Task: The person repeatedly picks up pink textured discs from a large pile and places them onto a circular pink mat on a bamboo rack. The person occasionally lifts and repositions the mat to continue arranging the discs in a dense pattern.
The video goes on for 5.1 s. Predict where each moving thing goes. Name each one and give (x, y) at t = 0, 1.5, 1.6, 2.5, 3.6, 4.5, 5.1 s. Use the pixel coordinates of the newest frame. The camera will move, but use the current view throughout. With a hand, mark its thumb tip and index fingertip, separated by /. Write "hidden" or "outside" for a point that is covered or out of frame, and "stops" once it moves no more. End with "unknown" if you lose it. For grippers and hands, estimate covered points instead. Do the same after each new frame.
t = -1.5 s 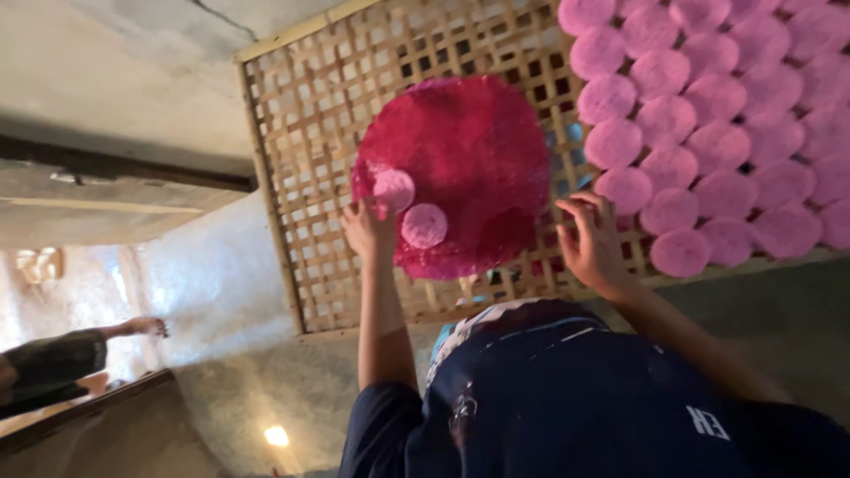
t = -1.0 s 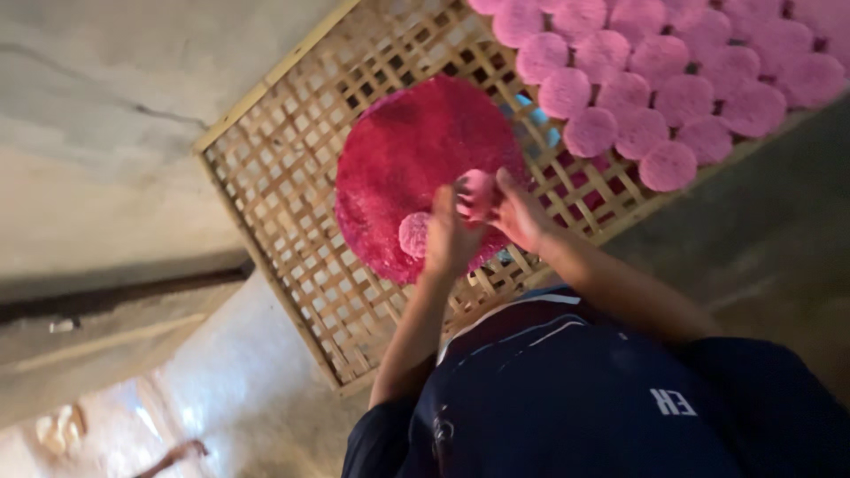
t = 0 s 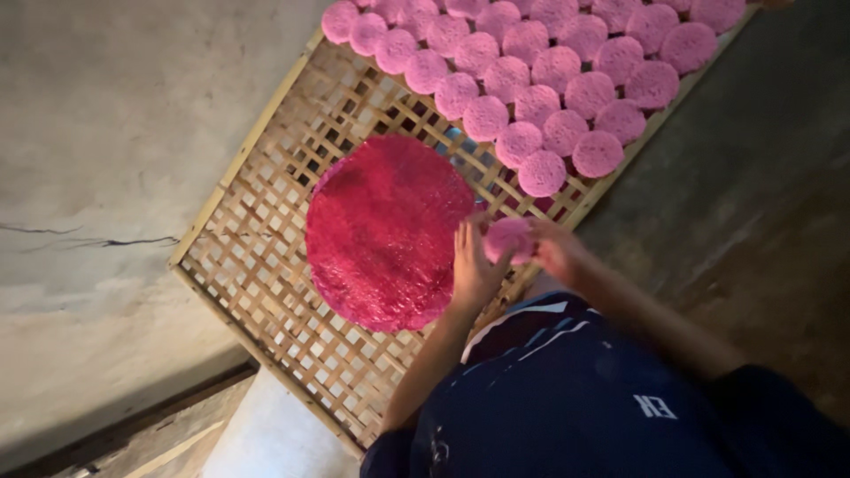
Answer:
pink textured disc: (509, 240) (561, 239) stops
round crimson mat: (393, 232) hidden (568, 45) (561, 55) stops
pink textured disc: hidden (349, 232) (350, 229) (318, 64) (320, 72) stops
pink textured disc: hidden (389, 209) (389, 209) (331, 221) (332, 88) (327, 105) (327, 105)
pink textured disc: hidden (349, 270) (349, 270) (349, 270) (333, 273) (339, 258) (372, 136)
pink textured disc: hidden (406, 247) (406, 247) (406, 247) (406, 247) (406, 247) (384, 266)
left hand: (512, 247)/(489, 223) (375, 248)/(357, 238) (383, 224)/(360, 214) (355, 223)/(329, 220) (341, 281)/(323, 286) (343, 265)/(332, 271) (384, 252)/(358, 245)

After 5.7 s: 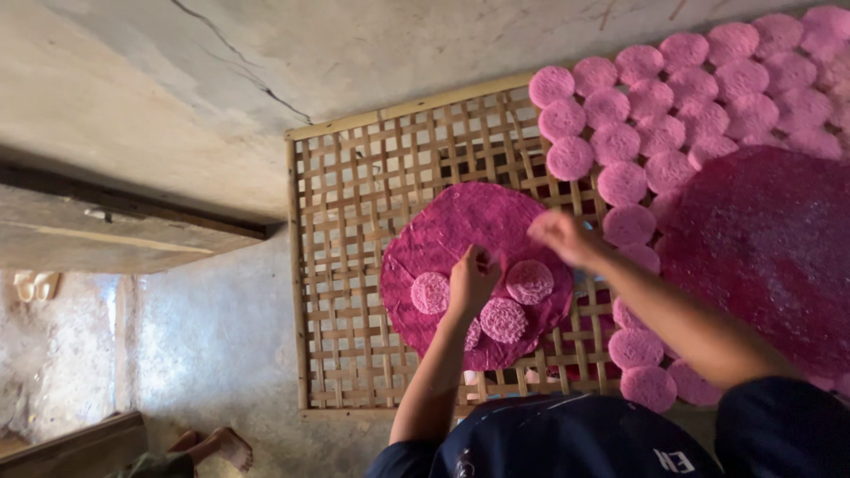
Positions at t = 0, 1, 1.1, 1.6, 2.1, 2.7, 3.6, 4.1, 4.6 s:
pink textured disc: (489, 266) (593, 175) stops
pink textured disc: (529, 281) (564, 292) (570, 292) (586, 235) (618, 215) stops
pink textured disc: (503, 320) (503, 320) (503, 320) (503, 320) (503, 320) (503, 320) (459, 304) (471, 299) (528, 329)
pink textured disc: (470, 332) (470, 332) (470, 332) (470, 332) (470, 332) (470, 332) (591, 311) (627, 276) (609, 273)
pink textured disc: (430, 293) (430, 293) (430, 293) (438, 294) (448, 278) (609, 250) (626, 248) stops
left hand: (502, 263)/(492, 256) (567, 303)/(550, 289) (582, 315)/(561, 290) (439, 309)/(425, 293) (447, 281)/(436, 272) (449, 274)/(444, 262) (516, 305)/(514, 286) (457, 308)/(444, 290) (536, 354)/(529, 324)
right hand: (552, 205)/(544, 199) (581, 274)/(560, 285) (592, 275)/(572, 272) (597, 241)/(607, 208) (512, 302)/(514, 288) (610, 252)/(619, 229) (603, 312)/(596, 297) (630, 279)/(649, 255) (549, 319)/(523, 312)

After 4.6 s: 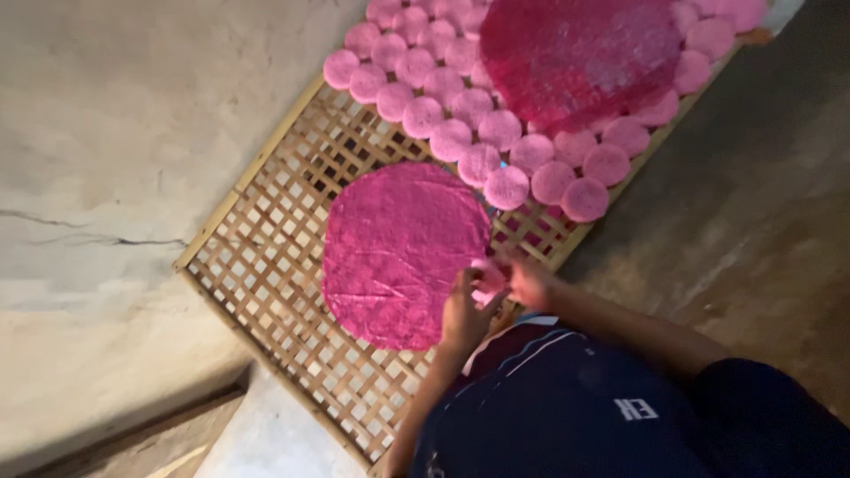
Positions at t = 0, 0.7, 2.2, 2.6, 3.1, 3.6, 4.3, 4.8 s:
round crimson mat: (580, 46) (580, 46) outside outside outside stops
round magenta mat: (408, 255) (408, 255) (588, 18) outside outside stops
pink textured disc: (487, 279) (518, 211) hidden hidden hidden hidden hidden hidden
left hand: (502, 295)/(479, 276) (420, 285)/(409, 276) (527, 109)/(495, 102) (551, 9)/(525, 0) outside outside outside outside
right hand: (497, 258)/(477, 268) (518, 212)/(521, 188) outside outside outside outside outside outside

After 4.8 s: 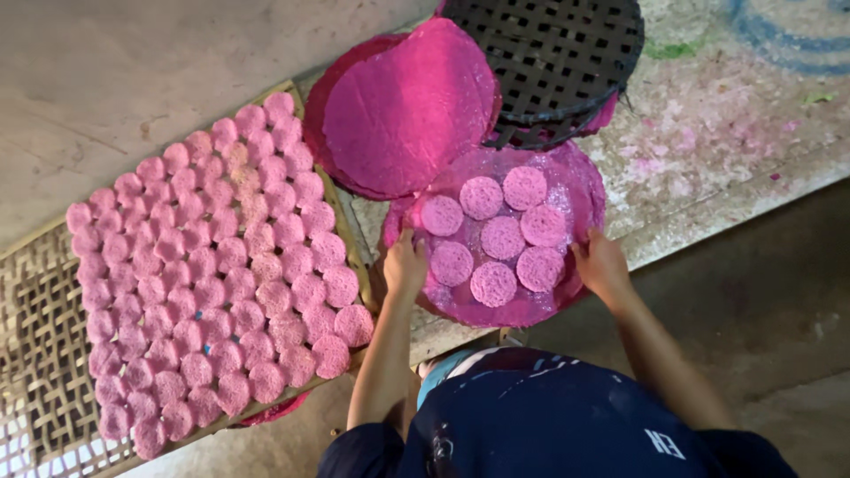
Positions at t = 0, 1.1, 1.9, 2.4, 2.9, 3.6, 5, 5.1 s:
round glossy pink mat: (499, 236) (504, 266) (339, 316) (161, 330) (77, 228) (17, 169) stops
pink textured disc: (442, 215) (452, 229) (269, 277) (71, 309) outside (40, 110) (236, 263) (244, 274)
pink textured disc: (481, 198) (490, 222) (338, 253) (177, 272) (115, 188) (146, 136) stops
pink textured disc: (525, 187) (532, 222) (381, 233) (214, 241) (147, 165) (200, 139) stops
pink textured disc: (543, 226) (542, 260) (374, 293) (187, 299) (106, 204) (74, 167) stops
pink textured disc: (502, 238) (503, 266) (329, 322) (150, 335) (69, 233) (16, 170) stops
pink textured disc: (452, 263) (456, 277) (278, 343) (105, 367) (25, 261) outside stops
pink textured disc: (493, 283) (488, 308) (320, 385) (159, 390) (82, 280) outside stops
pink textured disc: (539, 268) (535, 302) (376, 357) (208, 350) (126, 250) (44, 208) stops
left hand: (421, 242)/(411, 230) (435, 243)/(427, 241) (226, 305)/(222, 306) (31, 341)/(32, 344) outside (38, 124)/(13, 117) (87, 220)/(88, 206) (76, 217)/(74, 202)
right hand: (571, 241)/(586, 233) (580, 252)/(589, 250) (409, 267)/(428, 272) (201, 260)/(211, 255) (117, 168)/(127, 164) (153, 197)/(153, 192) (255, 259)/(266, 247) (202, 229)/(212, 218)

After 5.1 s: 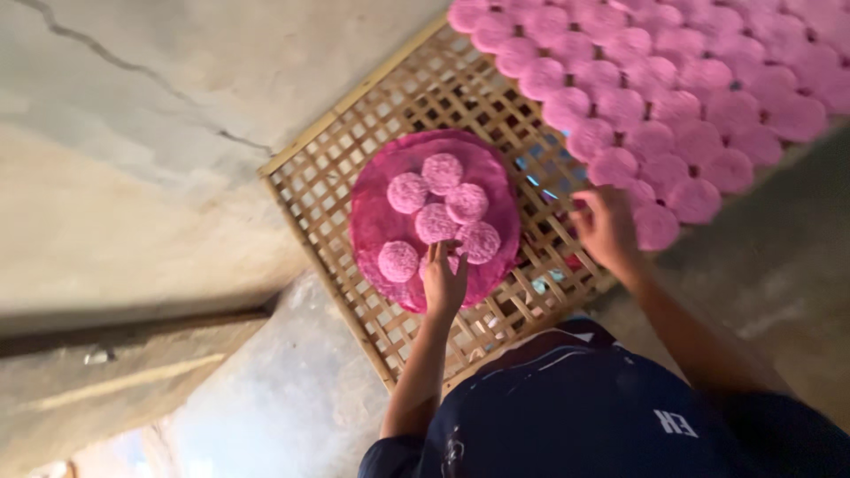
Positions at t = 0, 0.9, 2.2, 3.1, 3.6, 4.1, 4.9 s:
pink textured disc: (408, 193) (418, 224) (432, 158) (468, 76) stops
pink textured disc: (442, 173) (454, 193) (445, 51) stops
pink textured disc: (466, 203) (466, 203) (466, 203) (463, 214) (467, 172) (469, 113) (489, 100)
pink textured disc: (436, 223) (436, 223) (436, 223) (436, 223) (404, 258) (419, 265) (508, 139)
pink textured disc: (478, 242) (478, 242) (478, 242) (478, 242) (478, 242) (478, 242) (476, 284)
left hand: (463, 255)/(457, 243) (391, 224)/(356, 221) (396, 162)/(375, 152) (454, 221)/(444, 213) (401, 268)/(390, 258) (412, 273)/(395, 262) (473, 289)/(455, 269)
right hand: (570, 211)/(576, 195) (439, 189)/(436, 184) (399, 125)/(396, 136) (453, 194)/(460, 214) (467, 157)/(459, 140) (469, 101)/(460, 73) (511, 138)/(507, 117)

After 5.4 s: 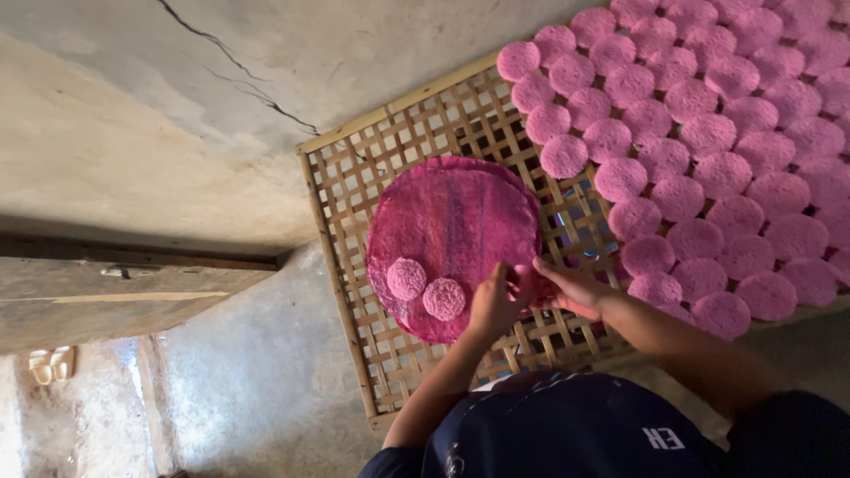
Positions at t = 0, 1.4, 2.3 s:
pink textured disc: (405, 279) (527, 242) (590, 216)
pink textured disc: (444, 299) (444, 299) (538, 278)
pink textured disc: (529, 284) (579, 185) (579, 185)
left hand: (526, 290)/(513, 276) (505, 285)/(491, 264) (534, 303)/(526, 285)
right hand: (538, 263)/(520, 279) (540, 236)/(533, 236) (563, 275)/(550, 272)

